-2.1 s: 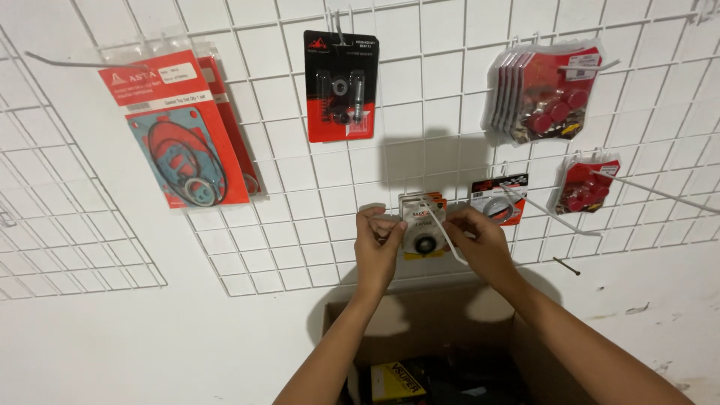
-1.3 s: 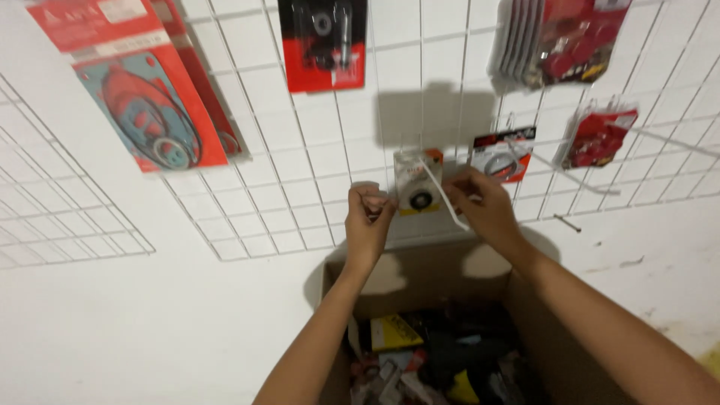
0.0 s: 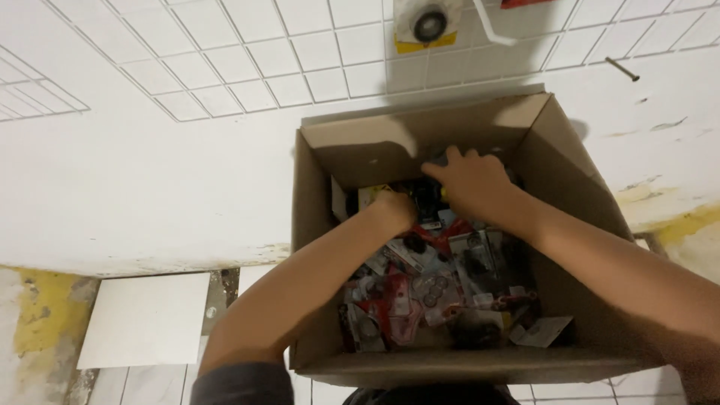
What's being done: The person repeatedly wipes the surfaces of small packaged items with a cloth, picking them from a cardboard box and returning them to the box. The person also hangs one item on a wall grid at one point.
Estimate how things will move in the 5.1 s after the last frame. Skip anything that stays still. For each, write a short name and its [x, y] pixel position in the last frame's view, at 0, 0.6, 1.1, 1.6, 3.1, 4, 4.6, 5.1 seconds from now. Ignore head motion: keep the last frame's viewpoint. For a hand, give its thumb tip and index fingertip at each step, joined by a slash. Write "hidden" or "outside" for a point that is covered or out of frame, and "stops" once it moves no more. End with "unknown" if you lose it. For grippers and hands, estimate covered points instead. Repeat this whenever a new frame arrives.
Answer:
gray cloth with black and yellow trim: [461, 178] [464, 194] [459, 99] [422, 145] [412, 154] [410, 159] [445, 129] [414, 148]
red and clear blister pack of small parts: hidden [456, 263] [452, 217] [404, 173] hidden [441, 135] [408, 165] [408, 161]
left hand: [406, 226]/[412, 213] [438, 297]/[431, 278] [453, 236]/[459, 226] [399, 172]/[398, 112] [400, 184]/[393, 132] [398, 203]/[395, 139] [407, 189]/[402, 145] [398, 185]/[396, 148]
right hand: [452, 187]/[428, 163] [455, 198]/[429, 161] [461, 120]/[461, 63] [449, 177]/[409, 121] [419, 191]/[399, 156] [412, 179]/[400, 158] [440, 157]/[431, 123] [424, 182]/[403, 147]

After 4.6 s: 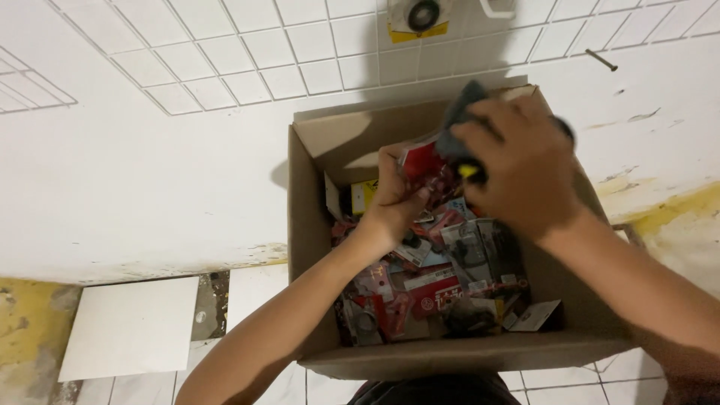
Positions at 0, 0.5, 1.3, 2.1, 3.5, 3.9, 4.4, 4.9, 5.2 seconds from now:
gray cloth with black and yellow trim: [475, 133] [444, 152] [437, 185] [459, 168] [437, 207] [434, 205] [451, 161] [426, 193] [449, 156]
red and clear blister pack of small parts: [428, 169] [429, 165] [431, 157] [391, 162] [400, 172] [401, 172] [401, 164] [418, 163] [413, 182]
left hand: [426, 193]/[422, 149] [419, 189]/[416, 153] [391, 155]/[428, 166] [365, 149]/[374, 148] [370, 146]/[401, 143] [373, 151]/[373, 130] [377, 153]/[381, 130] [383, 152]/[397, 137] [389, 151]/[409, 135]
right hand: [460, 161]/[453, 127] [444, 185]/[426, 151] [431, 205]/[418, 202] [461, 199]/[446, 178] [445, 251]/[418, 216] [431, 244]/[410, 206] [450, 196]/[434, 166] [405, 235]/[403, 205] [444, 178]/[433, 161]

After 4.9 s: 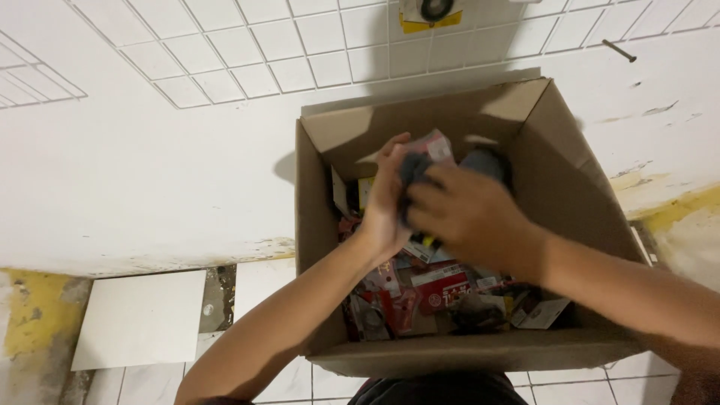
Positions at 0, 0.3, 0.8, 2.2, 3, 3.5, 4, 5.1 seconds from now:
gray cloth with black and yellow trim: [433, 186] [457, 148] [444, 160] [436, 163] [418, 195] [431, 164] [429, 153] [429, 129]
red and clear blister pack of small parts: [425, 155] [420, 174] hidden hidden [399, 142] [393, 146] [381, 140] [390, 155]
left hand: [389, 143]/[403, 129] [395, 142]/[416, 126] [404, 145]/[426, 129] [417, 140]/[410, 127] [373, 136]/[407, 143] [397, 144]/[421, 146] [394, 161]/[395, 151] [362, 137]/[397, 120]
right hand: [411, 229]/[409, 198] [452, 171]/[440, 153] [435, 209]/[428, 161] [423, 213]/[422, 165] [435, 227]/[426, 204] [451, 204]/[419, 144] [444, 186]/[442, 140] [437, 139]/[432, 92]

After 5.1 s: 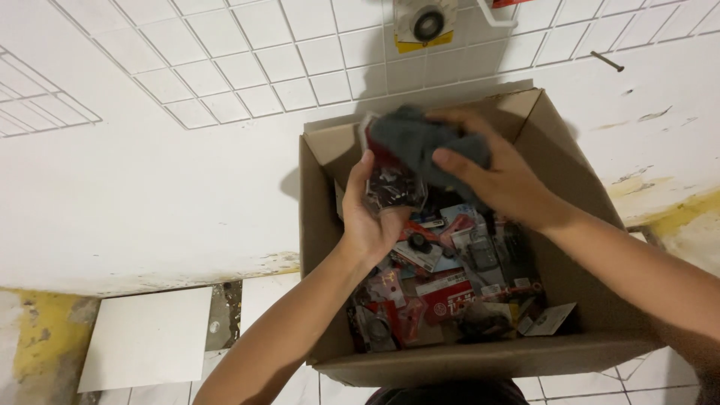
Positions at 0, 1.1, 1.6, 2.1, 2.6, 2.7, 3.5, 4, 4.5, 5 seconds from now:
gray cloth with black and yellow trim: [428, 146] [403, 217] [437, 141] [422, 181] [401, 230] [405, 199] [427, 188] [438, 164] [434, 188] [429, 232]
red and clear blister pack of small parts: [391, 171] [424, 169] [421, 194] [411, 209] [412, 178] [411, 163] [401, 168] [406, 184] [399, 181] [407, 182]
left hand: [364, 155]/[397, 138] [380, 157]/[424, 155] [395, 155]/[437, 155] [397, 159]/[426, 155] [376, 157]/[414, 156] [374, 153]/[417, 151] [375, 151]/[416, 149] [381, 155]/[419, 152] [376, 157]/[409, 162] [379, 163]/[413, 169]
right hand: [435, 155]/[429, 111] [424, 231]/[406, 186] [445, 175]/[437, 126] [424, 213]/[418, 165] [415, 248]/[406, 205] [424, 219]/[418, 174] [449, 220]/[440, 173] [452, 201]/[447, 156] [453, 219]/[439, 180] [450, 246]/[433, 209]

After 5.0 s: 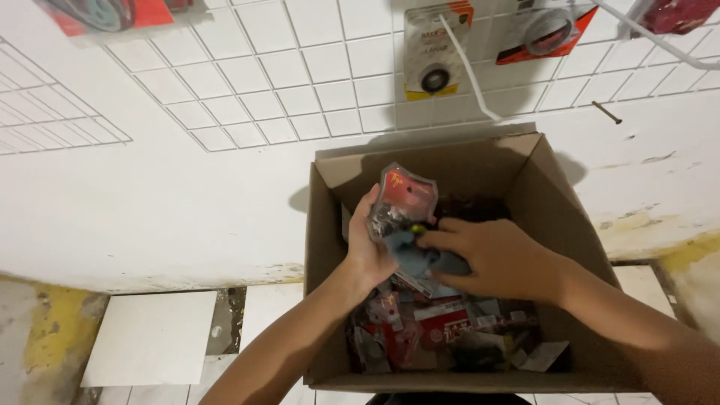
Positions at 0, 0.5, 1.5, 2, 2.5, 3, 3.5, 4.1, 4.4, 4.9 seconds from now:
gray cloth with black and yellow trim: [422, 255] [417, 236] [433, 198] [414, 248] [437, 204] [446, 184] [415, 246] [454, 191] [443, 224] [468, 187]
red and clear blister pack of small parts: [403, 205] [416, 199] [419, 225] [435, 204] [420, 225] [428, 222] [451, 205] [424, 216] [424, 195] [424, 205]
left hand: [376, 186]/[409, 192] [386, 187]/[418, 193] [403, 183]/[436, 192] [411, 185]/[419, 203] [415, 178]/[438, 190] [422, 178]/[443, 188] [429, 184]/[445, 191] [407, 180]/[440, 178] [400, 181]/[429, 179] [402, 177]/[437, 173]
right hand: [441, 270]/[427, 233] [436, 256]/[422, 214] [446, 228]/[433, 184] [433, 266]/[414, 223] [453, 232]/[441, 183] [457, 221]/[450, 171] [428, 265]/[415, 221] [466, 224]/[456, 179] [472, 250]/[457, 203] [477, 230]/[476, 182]

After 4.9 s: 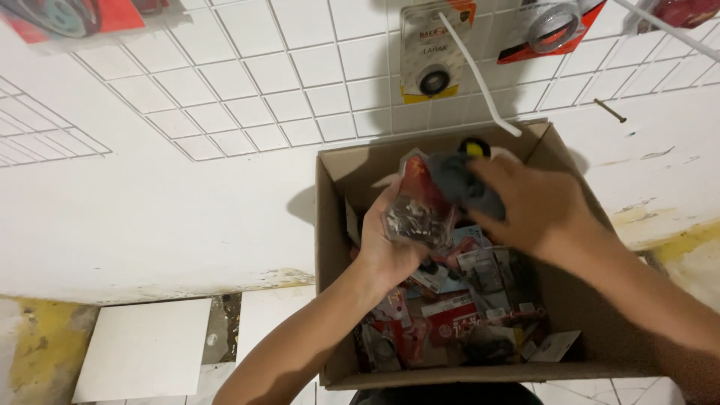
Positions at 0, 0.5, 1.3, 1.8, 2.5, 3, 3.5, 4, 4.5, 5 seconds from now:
gray cloth with black and yellow trim: [464, 185] [427, 249] [418, 246] [421, 238] [425, 239] [406, 257] [421, 222] [436, 185] [437, 191] [426, 214]
red and clear blister pack of small parts: [420, 205] [441, 194] [446, 193] [444, 193] [442, 197] [438, 199] [440, 199] [423, 226] [425, 230] [412, 193]
left hand: [396, 177]/[432, 172] [416, 180]/[443, 182] [421, 189]/[448, 189] [407, 183]/[436, 185] [417, 177]/[434, 189] [424, 183]/[436, 196] [414, 190]/[437, 196] [405, 189]/[432, 186] [404, 188]/[435, 189] [395, 184]/[420, 186]
right hand: [474, 228]/[471, 180] [445, 269]/[430, 222] [434, 263]/[416, 218] [438, 253]/[422, 202] [438, 265]/[425, 214] [424, 277]/[407, 227] [438, 247]/[424, 196] [449, 217]/[434, 166] [449, 214]/[439, 169] [439, 244]/[424, 194]

